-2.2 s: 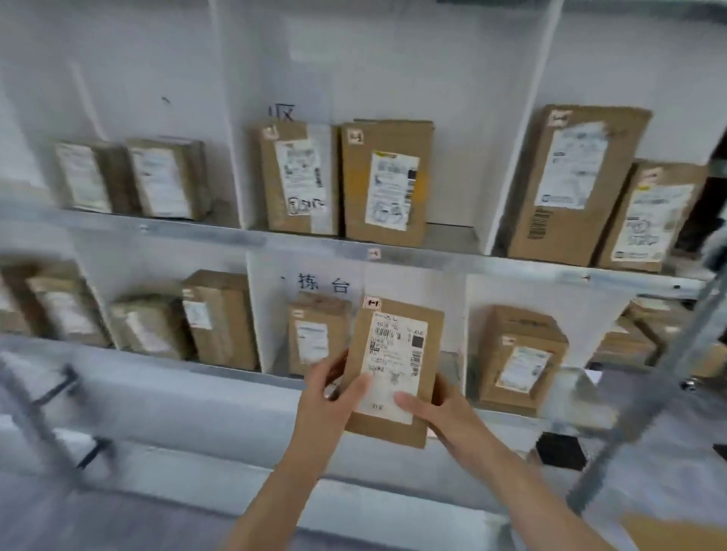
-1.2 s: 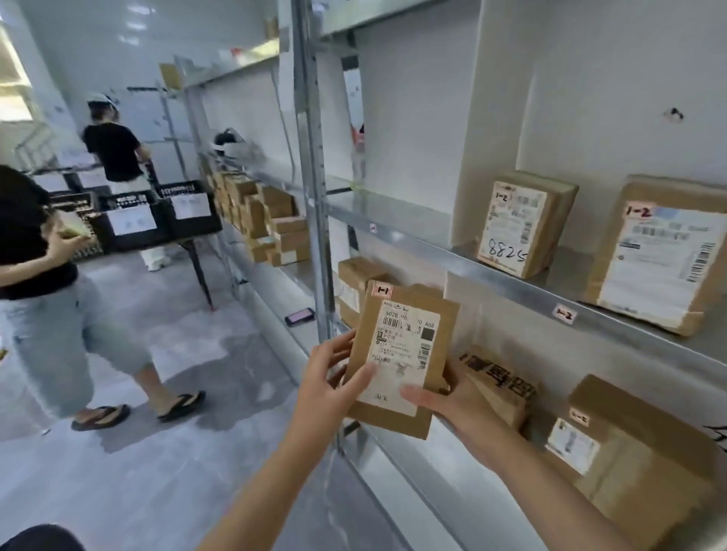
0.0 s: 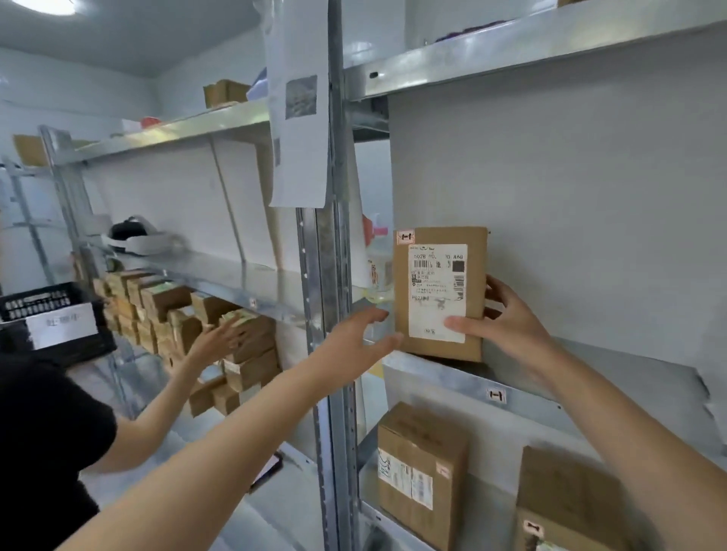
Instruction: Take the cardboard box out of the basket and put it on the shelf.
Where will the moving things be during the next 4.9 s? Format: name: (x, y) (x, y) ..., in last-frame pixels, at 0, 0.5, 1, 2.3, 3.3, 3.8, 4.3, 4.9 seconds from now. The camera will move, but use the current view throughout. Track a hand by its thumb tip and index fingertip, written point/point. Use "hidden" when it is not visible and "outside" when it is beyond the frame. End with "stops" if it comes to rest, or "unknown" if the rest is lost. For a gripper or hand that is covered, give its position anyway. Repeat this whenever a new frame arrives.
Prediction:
small cardboard box with white QR label: (440, 294) (416, 289) (389, 280) hidden hidden hidden hidden hidden
right hand: (444, 322)/(471, 273) (419, 330)/(456, 284) (447, 369)/(490, 343) unknown

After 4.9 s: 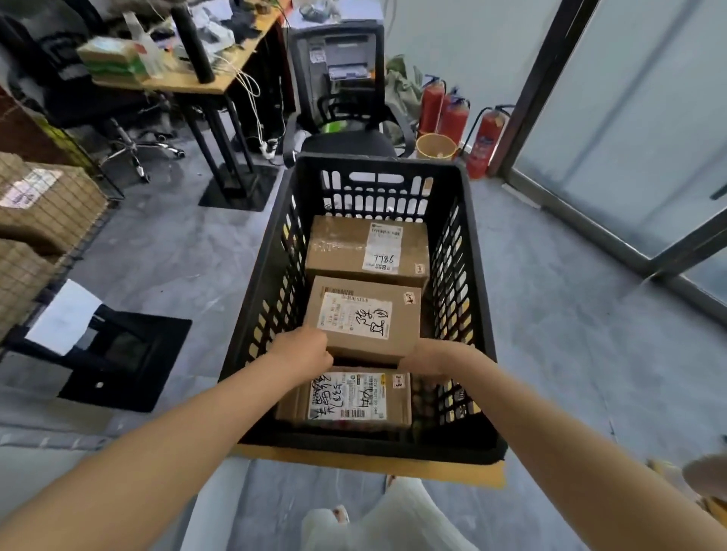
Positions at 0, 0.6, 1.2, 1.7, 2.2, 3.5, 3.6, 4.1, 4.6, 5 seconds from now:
narrow cardboard box with red-printed tape: (346, 398) (350, 400) (348, 340) (360, 313) (361, 293) outside outside hidden hidden hidden
left hand: (323, 350)/(318, 353) (345, 378)/(309, 362) (360, 310)/(344, 314) (354, 306)/(338, 298) (355, 295)/(340, 288) outside unknown
right hand: (401, 367)/(404, 362) (383, 399)/(397, 397) (408, 306)/(419, 294) (393, 295)/(426, 279) (354, 315)/(408, 269) outside outside unknown

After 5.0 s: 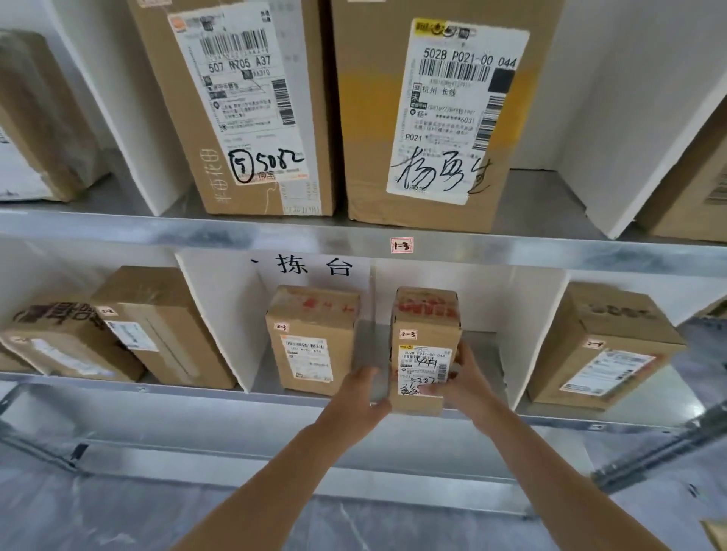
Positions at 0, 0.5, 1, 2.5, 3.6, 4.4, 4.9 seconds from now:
left hand: (389, 397)/(383, 374) (408, 380)/(406, 358) (393, 385)/(382, 347) unknown
right hand: (420, 399)/(440, 342) (424, 388)/(442, 339) (429, 410)/(455, 381) unknown

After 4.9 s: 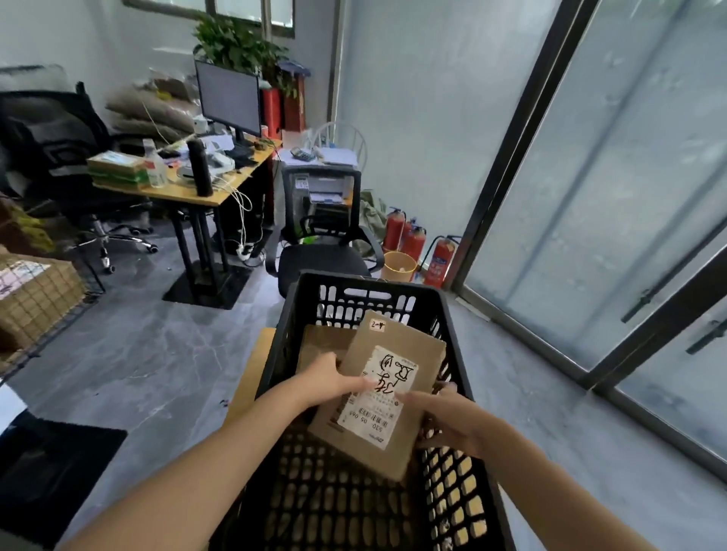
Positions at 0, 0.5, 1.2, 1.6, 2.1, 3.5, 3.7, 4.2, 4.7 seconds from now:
wide cardboard box with handwritten label: (378, 393) (373, 331) outside outside outside outside outside outside outside
left hand: (379, 381)/(345, 361) (353, 327)/(296, 296) outside unknown
right hand: (393, 402)/(416, 388) (386, 347)/(389, 306) outside/(125, 549) outside outside outside outside outside outside

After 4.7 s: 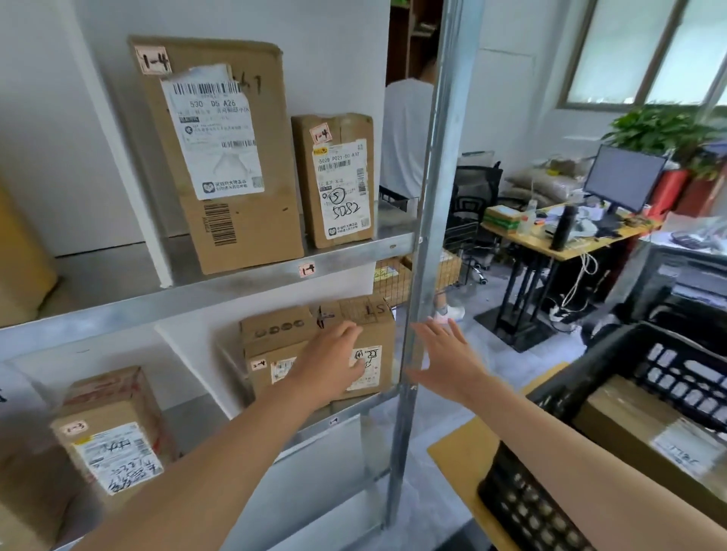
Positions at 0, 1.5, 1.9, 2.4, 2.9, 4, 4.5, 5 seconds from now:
large taped cardboard box marked 7786: (659, 441) (659, 441) (664, 440) (653, 463) (641, 476) (642, 441) (664, 348) (508, 323)
left hand: (367, 354)/(364, 320) (628, 407)/(616, 385) (619, 408)/(596, 386) (596, 404)/(591, 406) (655, 441)/(641, 433) (626, 405)/(611, 403) (631, 323)/(607, 326) (456, 315)/(452, 300)

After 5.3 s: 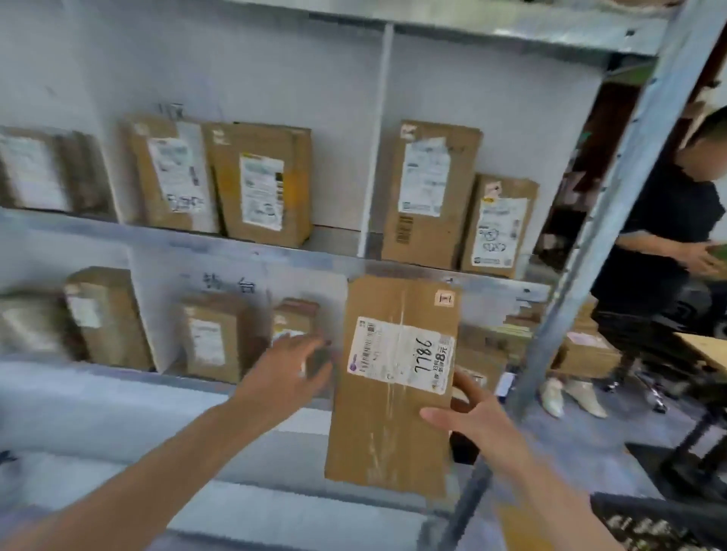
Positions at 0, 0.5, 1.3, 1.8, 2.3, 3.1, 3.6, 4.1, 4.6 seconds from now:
large taped cardboard box marked 7786: (393, 384) (39, 357) outside outside outside outside stops
left hand: (328, 362)/(330, 340) outside outside outside outside outside outside outside outside
right hand: (420, 423)/(432, 369) (74, 386)/(132, 323) outside outside outside outside outside outside outside

